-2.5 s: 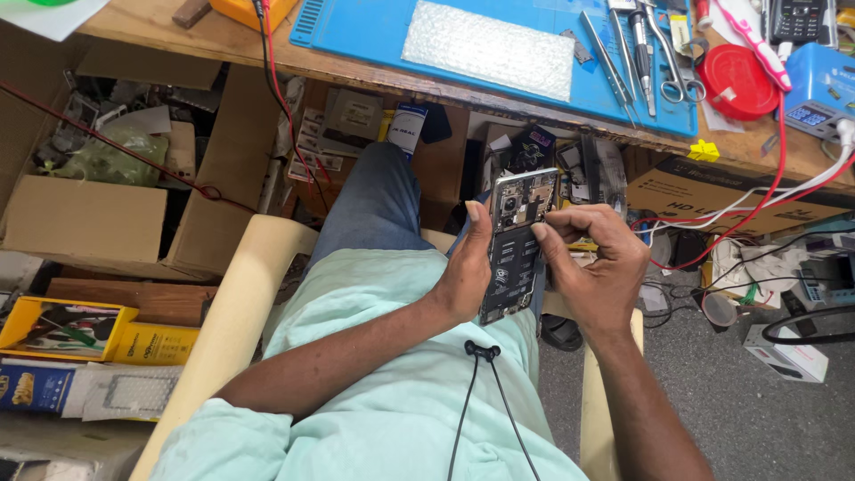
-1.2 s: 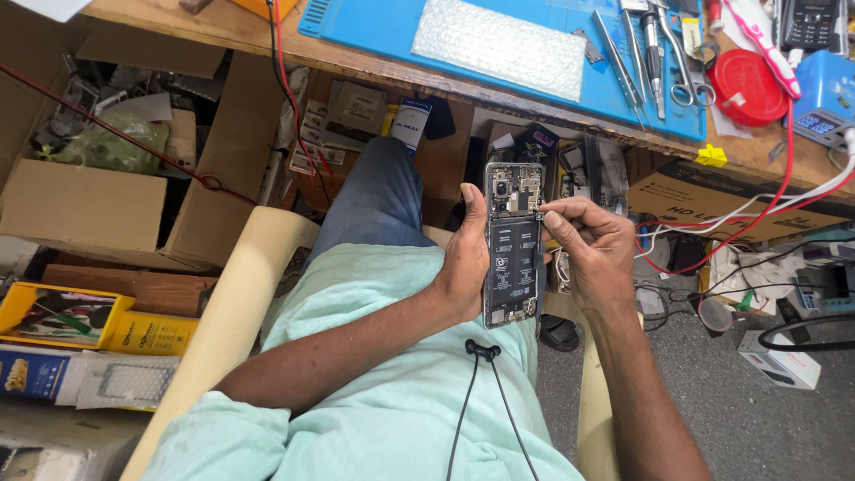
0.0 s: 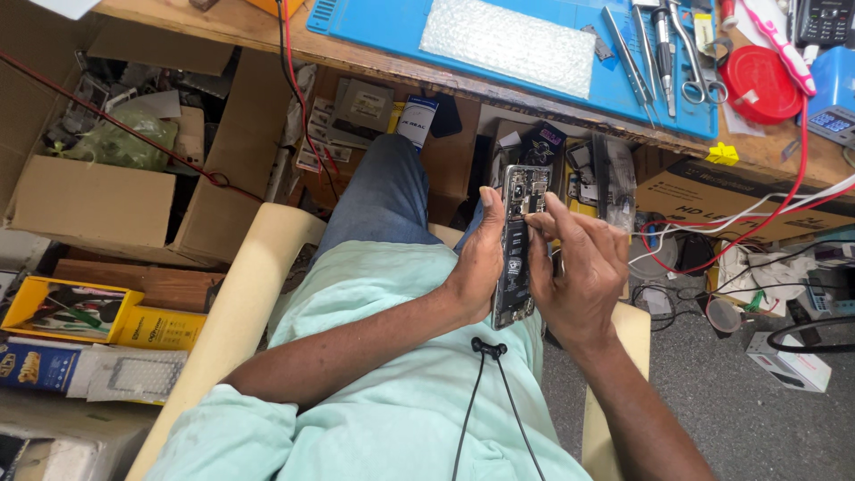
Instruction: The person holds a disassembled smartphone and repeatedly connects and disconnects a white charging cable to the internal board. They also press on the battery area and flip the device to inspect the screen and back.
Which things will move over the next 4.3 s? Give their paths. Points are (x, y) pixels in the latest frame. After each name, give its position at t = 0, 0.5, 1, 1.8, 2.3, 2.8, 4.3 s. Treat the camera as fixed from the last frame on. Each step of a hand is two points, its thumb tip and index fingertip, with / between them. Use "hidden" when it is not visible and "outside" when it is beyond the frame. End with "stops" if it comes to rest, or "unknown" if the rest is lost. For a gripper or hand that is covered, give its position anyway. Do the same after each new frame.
left hand: (485, 188)/(536, 202) (488, 191)/(545, 212) (487, 188)/(543, 208) (488, 193)/(550, 211) (483, 189)/(552, 209) (479, 187)/(554, 207) (484, 191)/(544, 200)
right hand: (534, 229)/(554, 192) (542, 236)/(541, 182) (540, 235)/(544, 192) (559, 233)/(570, 198) (550, 237)/(552, 219) (560, 225)/(586, 203) (554, 227)/(573, 199)

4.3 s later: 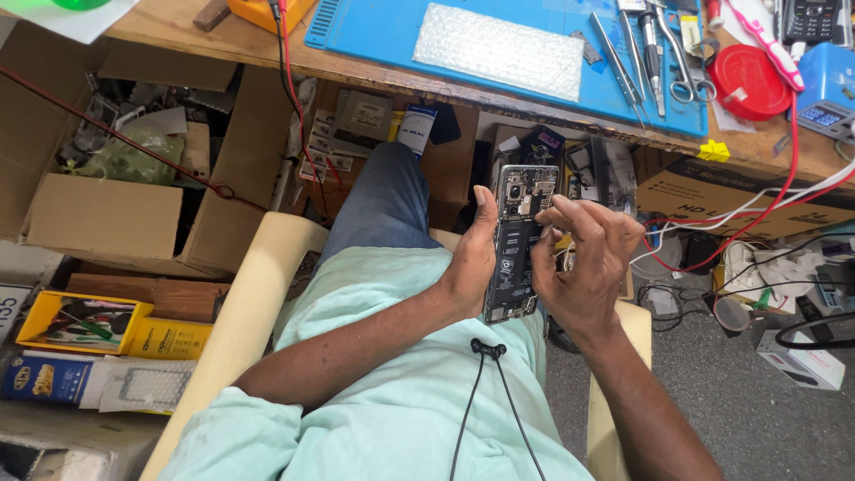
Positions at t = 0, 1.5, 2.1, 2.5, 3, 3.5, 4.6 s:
left hand: (477, 195)/(537, 201) (490, 194)/(546, 209) stops
right hand: (546, 227)/(563, 199) (527, 233)/(551, 178) (527, 232)/(546, 186) (528, 237)/(530, 213) (521, 240)/(524, 226) (523, 243)/(525, 236) (508, 244)/(519, 229)

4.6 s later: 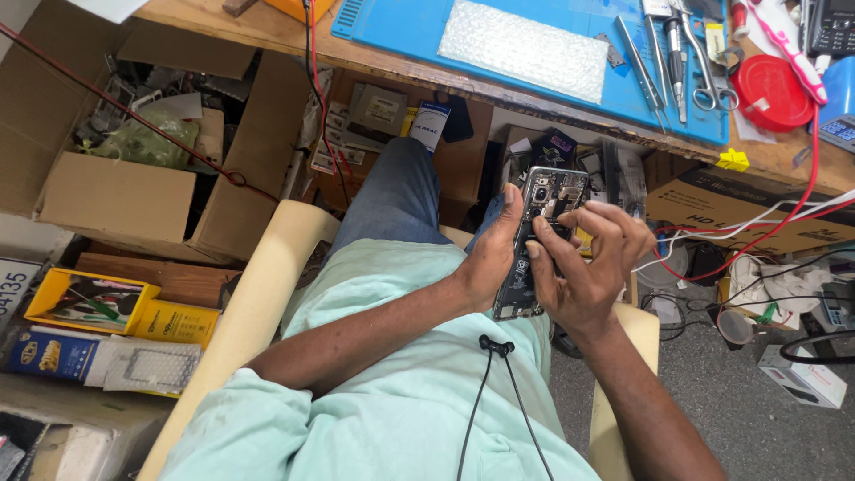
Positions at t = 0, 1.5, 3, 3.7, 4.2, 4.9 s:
left hand: (505, 188)/(564, 209) (512, 189)/(557, 210) (529, 212)/(541, 194) (534, 219)/(538, 205) stops
right hand: (524, 242)/(537, 227) (540, 215)/(599, 160) (552, 221)/(592, 157) (547, 221)/(586, 162) stops

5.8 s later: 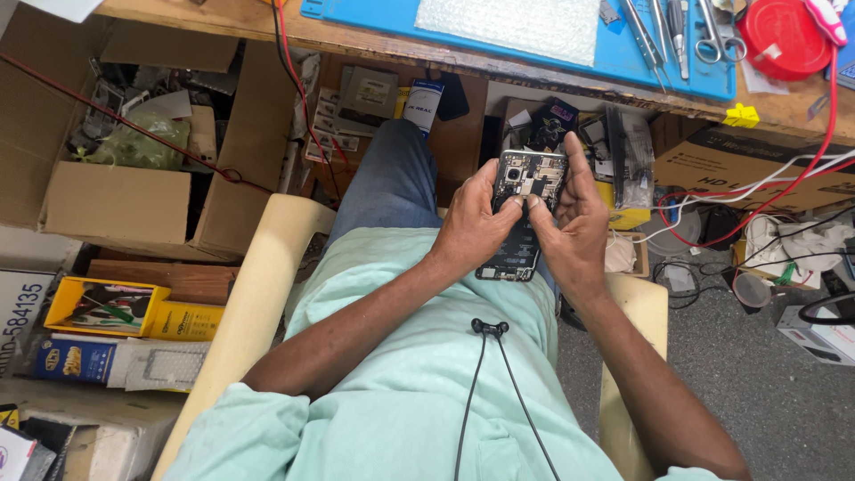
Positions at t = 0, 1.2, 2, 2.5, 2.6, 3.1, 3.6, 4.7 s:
right hand: (529, 200)/(572, 136) (531, 198)/(559, 147) (529, 191)/(560, 141) (534, 194)/(560, 145) (539, 195)/(557, 150) (536, 193)/(552, 150) (530, 192)/(550, 152) (530, 196)/(541, 157)

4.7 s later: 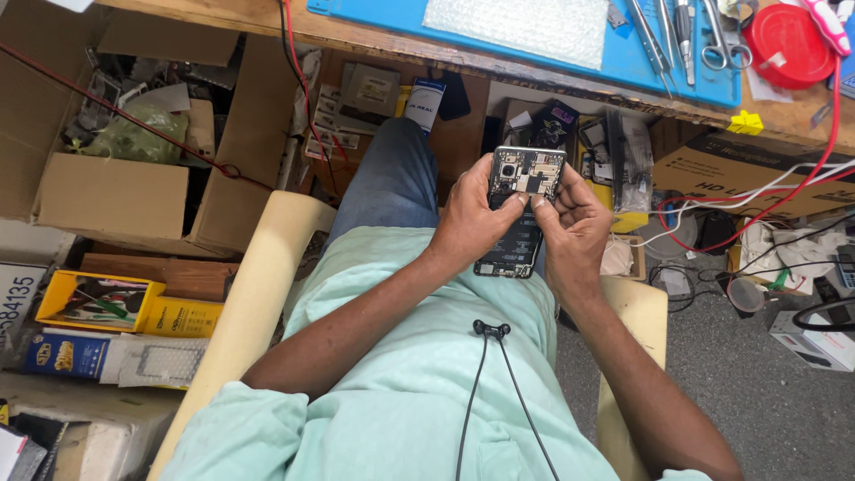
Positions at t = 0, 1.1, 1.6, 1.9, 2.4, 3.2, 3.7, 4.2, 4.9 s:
disassembled smartphone: (517, 214) (520, 215) (519, 212) (518, 212) (520, 211) (473, 156) (487, 161) (503, 171) (508, 184)
left hand: (525, 194)/(522, 174) (519, 194)/(526, 168) (518, 191)/(522, 168) (521, 191)/(523, 170) (521, 192)/(523, 173) (456, 124)/(458, 103) (430, 134)/(516, 127) (449, 146)/(531, 158) (464, 154)/(535, 173)
right hand: (535, 197)/(547, 157) (532, 196)/(545, 158) (546, 191)/(543, 166) (547, 190)/(545, 165) (551, 187)/(543, 167) (529, 222)/(517, 193) (562, 189)/(569, 168) (551, 171)/(555, 131) (541, 170)/(539, 119)

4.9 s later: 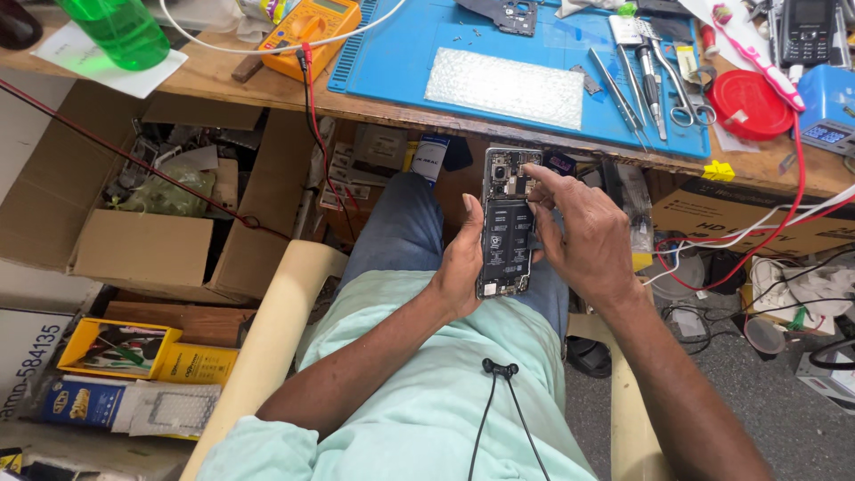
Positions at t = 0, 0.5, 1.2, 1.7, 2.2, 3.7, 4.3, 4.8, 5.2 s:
left hand: (466, 197)/(532, 212) (478, 200)/(531, 210) (489, 204)/(533, 211) (485, 199)/(542, 211) (449, 184)/(521, 188) (447, 190)/(518, 194) stops
right hand: (536, 209)/(530, 165) (535, 213)/(533, 161) (540, 217)/(535, 162) (543, 212)/(553, 191) (549, 235)/(545, 222) (534, 282)/(523, 268) (534, 283)/(526, 265) (532, 280)/(523, 266) (540, 294)/(518, 277)

